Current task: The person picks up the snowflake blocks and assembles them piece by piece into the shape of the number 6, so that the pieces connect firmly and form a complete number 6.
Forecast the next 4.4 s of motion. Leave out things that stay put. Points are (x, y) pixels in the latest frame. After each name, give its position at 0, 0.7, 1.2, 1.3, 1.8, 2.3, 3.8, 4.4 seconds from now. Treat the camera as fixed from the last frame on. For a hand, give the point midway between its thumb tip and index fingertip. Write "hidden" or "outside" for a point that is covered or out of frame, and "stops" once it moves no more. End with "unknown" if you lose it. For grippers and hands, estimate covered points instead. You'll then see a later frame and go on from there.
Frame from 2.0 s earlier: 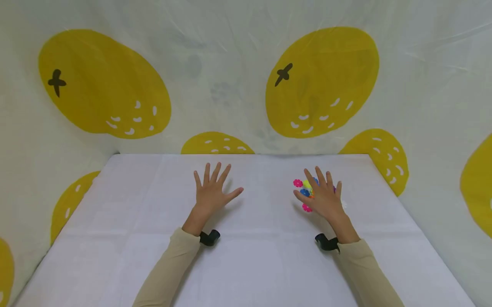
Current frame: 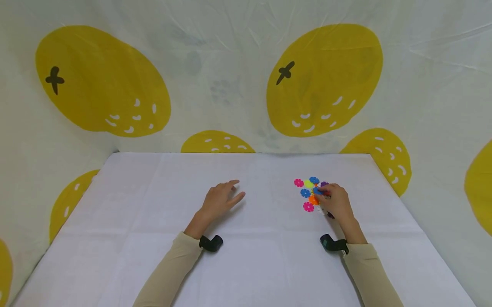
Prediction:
blue snowflake block: (317, 191) (316, 193) (311, 192) (309, 193) (295, 198) (280, 204) stops
left hand: (246, 189) (246, 190) (251, 193) (253, 193) (264, 195) (275, 198) (281, 204) (280, 205)
right hand: (323, 193) (322, 193) (319, 189) (317, 190) (302, 196) (287, 202) (304, 207) (312, 207)

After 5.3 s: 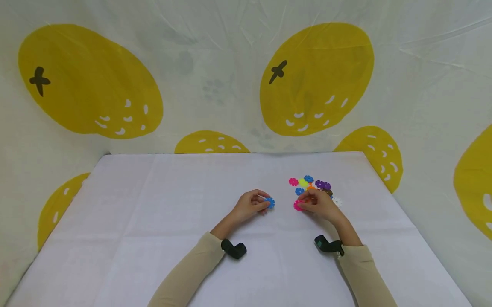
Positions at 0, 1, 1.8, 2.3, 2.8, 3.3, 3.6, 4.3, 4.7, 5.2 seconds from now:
pink snowflake block: (298, 206) (281, 205) (280, 207) (281, 208) (282, 209) (282, 208) (282, 207) (280, 206) stops
left hand: (275, 202) (276, 206) (276, 208) (277, 210) (277, 211) (277, 211) (278, 209) stops
right hand: (305, 203) (290, 206) (287, 209) (287, 209) (286, 211) (286, 211) (286, 210) (288, 207) (298, 198) (305, 192)

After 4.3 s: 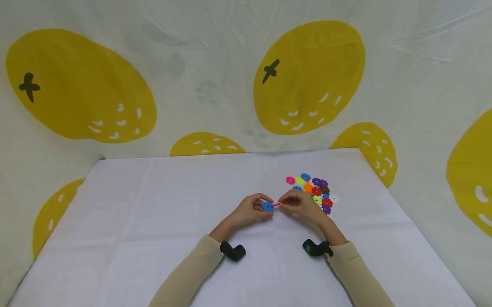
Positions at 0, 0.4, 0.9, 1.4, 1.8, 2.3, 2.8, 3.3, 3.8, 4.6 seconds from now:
blue snowflake block: (297, 188) (297, 188) (297, 188) (296, 189) (296, 190) (287, 196) (281, 199) stops
right hand: (285, 205) (294, 196) (301, 190) (301, 191) (302, 190) (295, 192) (289, 195) stops

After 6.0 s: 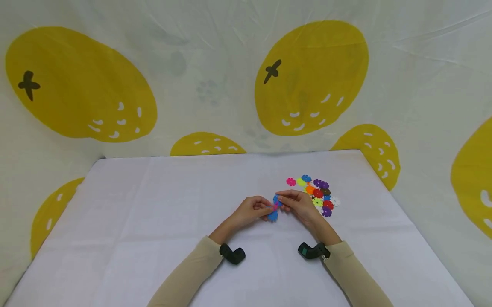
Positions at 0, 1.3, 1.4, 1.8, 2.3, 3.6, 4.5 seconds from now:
red snowflake block: (317, 194) hidden hidden hidden (318, 192) (294, 198) (282, 202)
right hand: (283, 196) (296, 193) (301, 191) (315, 188) (323, 190) (302, 196) (289, 203)

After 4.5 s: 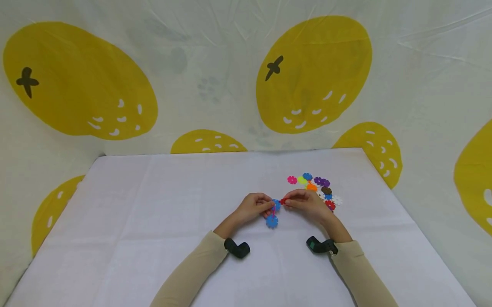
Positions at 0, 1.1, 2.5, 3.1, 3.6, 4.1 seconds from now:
right hand: (291, 201) (288, 199) (299, 194) (318, 187) (319, 187) unknown

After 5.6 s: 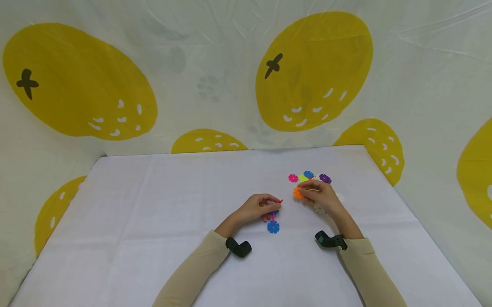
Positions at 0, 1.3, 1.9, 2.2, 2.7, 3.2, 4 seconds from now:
blue snowflake block: (273, 227) (274, 226) (274, 225) (276, 226) (280, 235) stops
pink snowflake block: (273, 217) (274, 217) (274, 216) (276, 217) (276, 227) stops
red snowflake block: (280, 202) (280, 203) (279, 204) (278, 205) (274, 211) stops
orange snowflake block: (298, 194) (286, 198) (284, 199) (284, 198) (278, 203) stops
right hand: (304, 189) (292, 194) (290, 195) (289, 194) (284, 199) (291, 196) (313, 187)

